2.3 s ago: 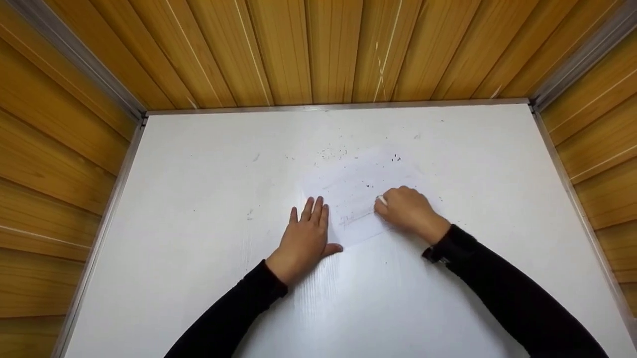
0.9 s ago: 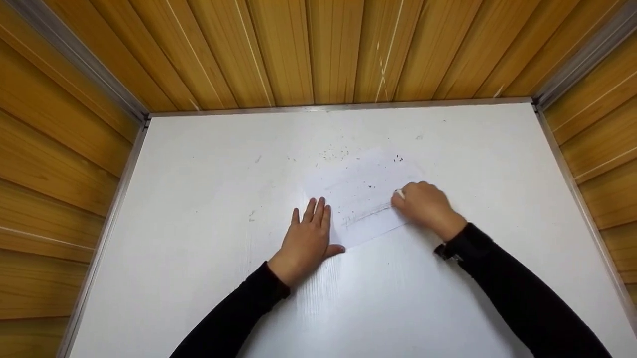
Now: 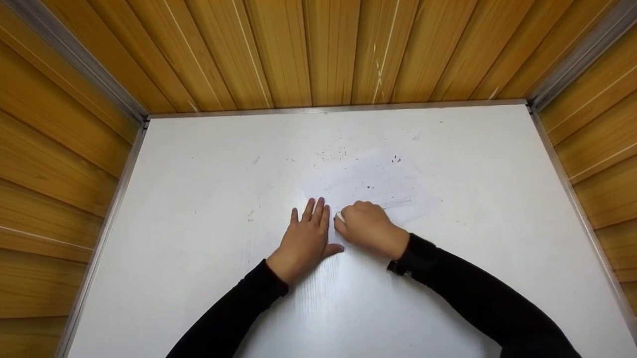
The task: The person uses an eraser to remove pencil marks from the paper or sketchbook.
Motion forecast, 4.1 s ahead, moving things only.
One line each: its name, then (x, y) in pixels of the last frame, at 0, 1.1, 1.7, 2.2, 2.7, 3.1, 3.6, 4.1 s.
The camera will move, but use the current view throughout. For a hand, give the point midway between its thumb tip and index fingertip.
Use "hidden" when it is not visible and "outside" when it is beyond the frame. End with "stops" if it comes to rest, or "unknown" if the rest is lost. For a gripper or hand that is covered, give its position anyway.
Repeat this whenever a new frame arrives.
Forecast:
small white eraser: (340, 216) (368, 212) (394, 198) (396, 199) (342, 221) (372, 201) (370, 202) (345, 210)
white paper sheet with pencil marks: (366, 196) (366, 196) (366, 196) (366, 196) (365, 192) (357, 184) (359, 186) (362, 184)
right hand: (349, 227) (377, 222) (401, 209) (402, 209) (351, 231) (376, 211) (378, 213) (354, 220)

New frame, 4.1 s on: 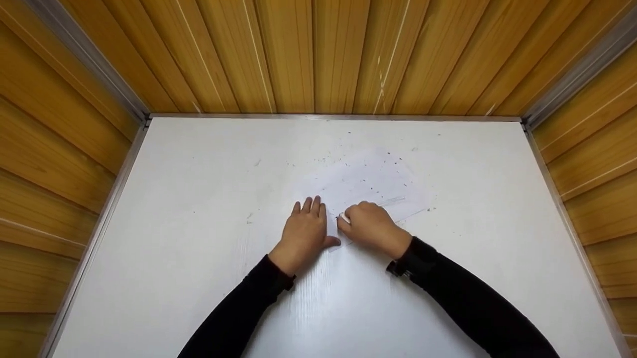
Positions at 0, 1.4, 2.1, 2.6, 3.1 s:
small white eraser: (343, 217) (366, 205) (347, 213) (384, 199) (382, 203)
right hand: (352, 227) (374, 214) (354, 223) (390, 210) (388, 213)

